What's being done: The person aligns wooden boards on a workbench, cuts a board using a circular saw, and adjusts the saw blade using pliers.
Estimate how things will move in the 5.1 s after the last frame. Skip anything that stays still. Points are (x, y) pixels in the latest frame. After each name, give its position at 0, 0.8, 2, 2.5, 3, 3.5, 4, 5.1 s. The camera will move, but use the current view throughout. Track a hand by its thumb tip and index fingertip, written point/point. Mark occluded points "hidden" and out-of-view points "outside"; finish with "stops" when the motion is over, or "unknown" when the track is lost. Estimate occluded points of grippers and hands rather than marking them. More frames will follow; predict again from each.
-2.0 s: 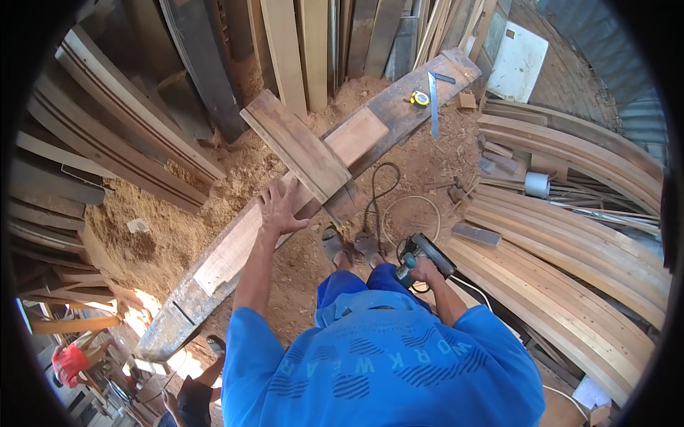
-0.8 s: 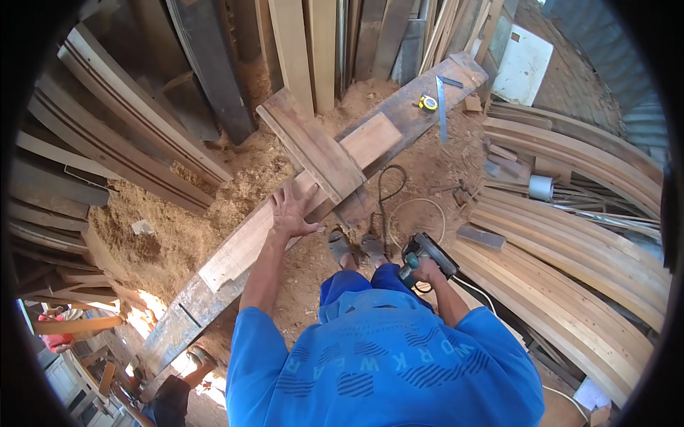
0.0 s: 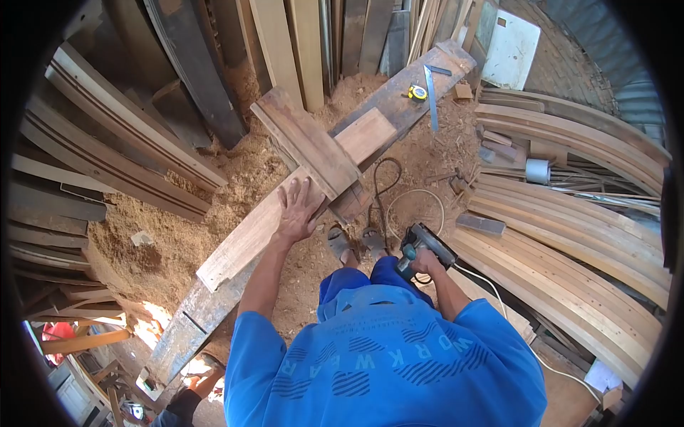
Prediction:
teal circular saw: (423, 250) (436, 214) (383, 195) (375, 198) (382, 202) (381, 200) (383, 207) (386, 200)
left hand: (312, 222)/(323, 197) (312, 222)/(324, 198) (313, 221)/(324, 197) (327, 250)/(312, 224) (366, 329)/(361, 329) (387, 362)/(386, 354) unknown
right hand: (412, 264)/(415, 260) (438, 215)/(439, 215) (382, 213)/(381, 196) (377, 216)/(379, 205) (379, 216)/(382, 206) (375, 211)/(380, 199) (377, 220)/(384, 208) (383, 214)/(388, 208)

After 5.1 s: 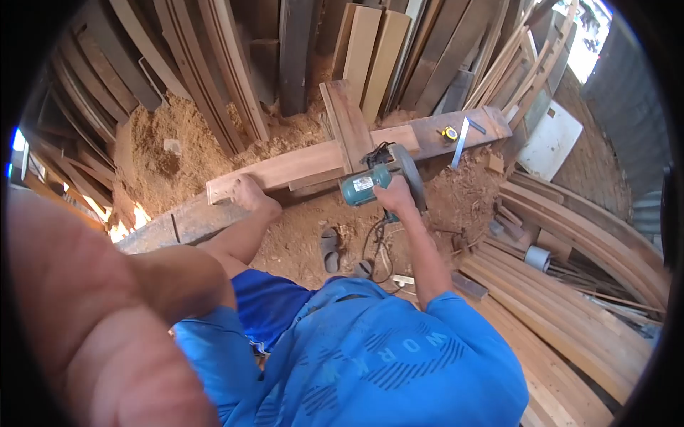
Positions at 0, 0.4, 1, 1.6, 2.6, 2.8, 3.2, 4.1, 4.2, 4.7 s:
teal circular saw: (385, 179) (389, 175) (405, 190) (400, 188) (383, 178) stops
right hand: (377, 188)/(384, 188) (384, 185)/(386, 181) (399, 204)/(403, 200) (396, 201)/(401, 196) (379, 193)/(383, 188) stops

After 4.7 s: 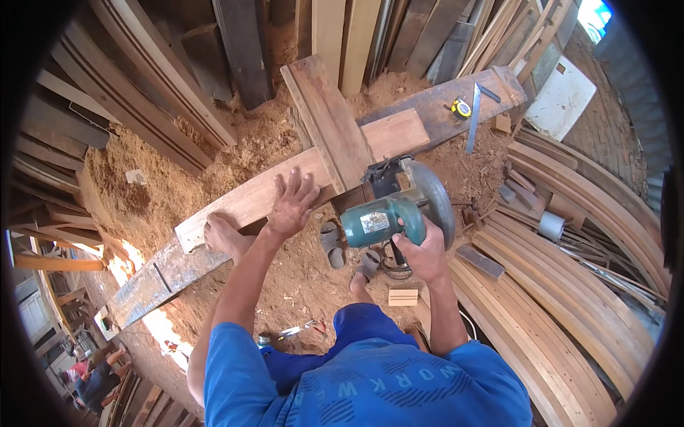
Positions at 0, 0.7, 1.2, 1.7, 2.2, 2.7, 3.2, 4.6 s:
teal circular saw: (399, 210) (399, 210) (410, 213) (399, 209) (388, 208) (377, 207) (368, 208) (363, 198)
left hand: (308, 212)/(317, 188) (309, 211)/(318, 188) (307, 211)/(317, 187) (307, 214)/(312, 186) (307, 213)/(301, 178) (304, 212)/(290, 174) stops
right hand: (397, 237)/(401, 223) (397, 236)/(401, 222) (408, 237)/(413, 224) (397, 234)/(401, 221) (388, 232)/(393, 222) (377, 233)/(381, 221) (367, 236)/(371, 222) (364, 227)/(366, 209)

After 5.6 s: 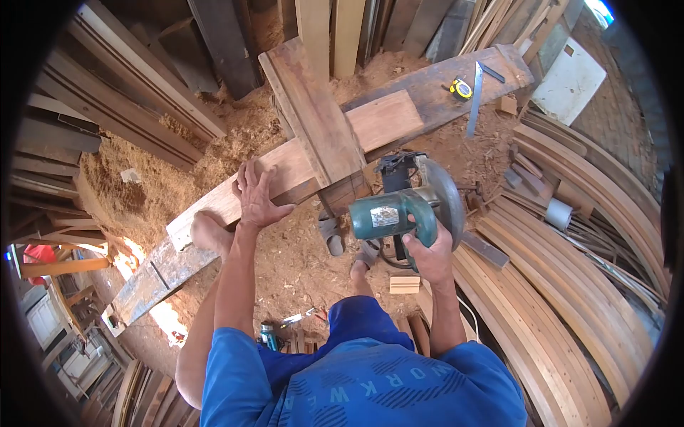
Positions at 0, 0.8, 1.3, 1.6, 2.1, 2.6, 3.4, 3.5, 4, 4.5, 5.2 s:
teal circular saw: (409, 207) (353, 204) (342, 201) (337, 194) (333, 189) (331, 183) (325, 172) (324, 171) (319, 164) (316, 157) (313, 151)
right hand: (406, 237)/(411, 219) (354, 237)/(361, 224) (342, 237)/(347, 223) (337, 231)/(344, 220) (334, 224)/(341, 214) (333, 216)/(335, 203) (328, 206)/(332, 192) (326, 205)/(331, 191) (322, 198)/(324, 183) (319, 189)/(321, 174) (316, 182)/(318, 169)

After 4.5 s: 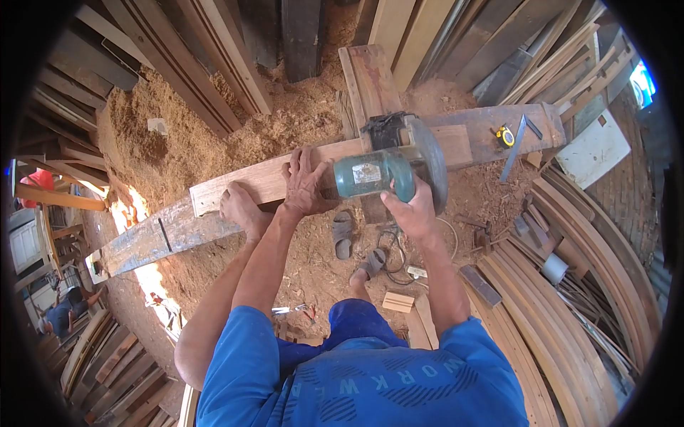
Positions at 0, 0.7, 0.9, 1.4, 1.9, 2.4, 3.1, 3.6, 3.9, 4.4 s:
teal circular saw: (391, 164) (389, 158) (389, 156) (391, 150) (393, 158) (390, 144) (394, 127) (396, 124) (396, 123) (391, 122)
right hand: (387, 195)/(390, 181) (385, 187)/(388, 176) (384, 184)/(386, 171) (385, 178)/(385, 166) (387, 188)/(388, 173) (384, 174)/(382, 159) (379, 151)/(382, 138) (378, 146)/(382, 134) stops

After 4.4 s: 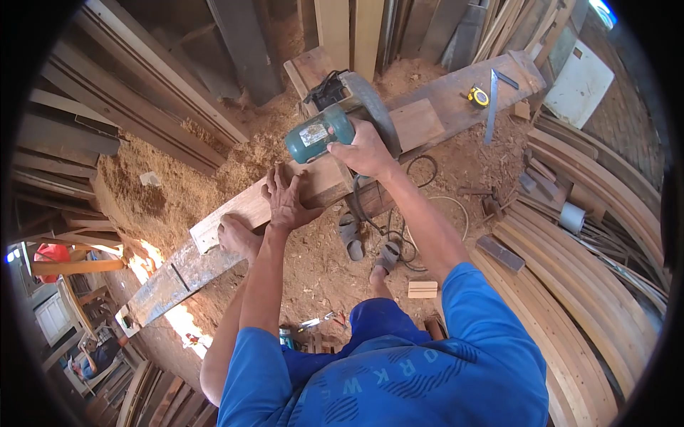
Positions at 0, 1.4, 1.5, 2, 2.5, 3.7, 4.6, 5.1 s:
teal circular saw: (340, 121) (341, 118) (341, 118) (343, 118) (341, 118) (393, 172) (453, 277) (448, 280)
wooden saw guide jig: (310, 72) (310, 72) (310, 72) (310, 72) (310, 72) (310, 72) (310, 72) (349, 131)
right hand: (332, 147)/(334, 133) (329, 144)/(330, 128) (331, 145)/(331, 129) (329, 145)/(331, 130) (330, 144)/(332, 127) (390, 209)/(392, 185) (450, 282)/(450, 276) (443, 285)/(444, 279)

